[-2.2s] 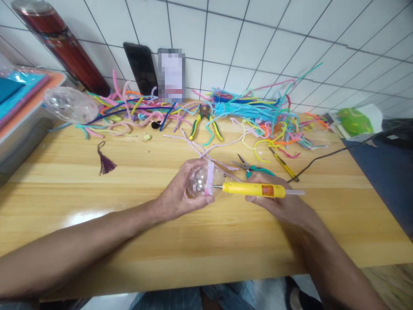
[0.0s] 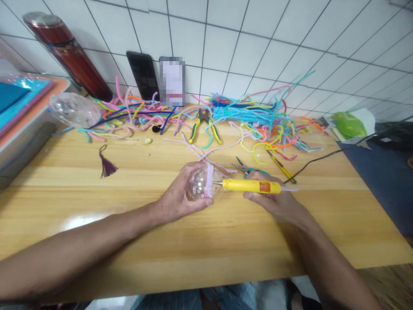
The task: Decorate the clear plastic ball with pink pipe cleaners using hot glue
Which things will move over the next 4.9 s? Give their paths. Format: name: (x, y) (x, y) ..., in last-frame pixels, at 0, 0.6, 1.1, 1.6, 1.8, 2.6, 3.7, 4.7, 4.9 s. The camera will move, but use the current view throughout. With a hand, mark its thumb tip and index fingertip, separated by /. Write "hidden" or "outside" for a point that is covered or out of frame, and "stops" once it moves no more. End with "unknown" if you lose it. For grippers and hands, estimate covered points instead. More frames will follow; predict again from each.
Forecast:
yellow hot glue gun: (252, 186) (250, 187) (265, 169) (338, 151) (349, 165) (343, 171) stops
left hand: (210, 200)/(207, 167) (208, 199)/(205, 167) (208, 199)/(206, 166) (206, 195)/(204, 164) (205, 194)/(203, 164) (203, 192)/(199, 165) (218, 207)/(213, 164) stops
right hand: (243, 190)/(250, 192) (242, 192)/(250, 193) (252, 178)/(252, 179) (321, 155)/(314, 158) (336, 162)/(329, 169) (333, 173)/(335, 177) (188, 106)/(190, 107) (186, 100)/(186, 100) (186, 100)/(185, 99)

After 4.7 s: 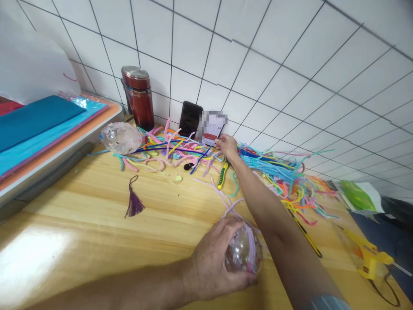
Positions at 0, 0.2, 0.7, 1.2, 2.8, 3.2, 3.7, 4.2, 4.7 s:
clear plastic ball with pink band: (243, 251) (243, 251) (243, 251) (244, 251) (235, 250) (233, 249) (233, 249) (241, 253) (242, 252)
left hand: (253, 288)/(248, 225) (254, 289)/(248, 226) (253, 288)/(248, 226) (254, 289)/(248, 226) (237, 263)/(239, 225) (233, 258)/(234, 224) (235, 265)/(234, 225) (250, 293)/(246, 228) (250, 293)/(245, 227)
right hand: (215, 141)/(215, 141) (214, 141)/(214, 141) (215, 140)/(217, 138) (213, 152)/(213, 153) (337, 240)/(331, 243) (346, 250)/(339, 250) (322, 223)/(322, 222) (315, 223)/(310, 221) (318, 226)/(311, 222)

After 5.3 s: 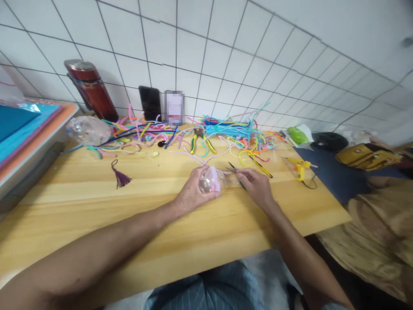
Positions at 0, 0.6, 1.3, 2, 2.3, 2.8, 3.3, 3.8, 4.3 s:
clear plastic ball with pink band: (211, 181) (209, 184) (218, 199) (224, 209) (220, 201) (215, 188) stops
light pink pipe cleaner: (221, 155) (221, 155) (221, 155) (215, 154) (220, 157) (245, 158) (239, 156) (244, 160) (242, 161)
left hand: (218, 194)/(209, 167) (213, 196)/(210, 169) (220, 220)/(222, 181) (228, 240)/(231, 192) (225, 223)/(226, 184) (218, 203)/(220, 173) (223, 204)/(220, 174) (223, 204)/(220, 174) (220, 192)/(219, 176)
right hand: (239, 174)/(235, 175) (273, 171)/(270, 171) (227, 181)/(228, 184) (198, 167)/(202, 170) (213, 155)/(214, 158) (232, 173)/(232, 176) (223, 180)/(223, 181) (222, 183)/(223, 183) (221, 184)/(222, 186)

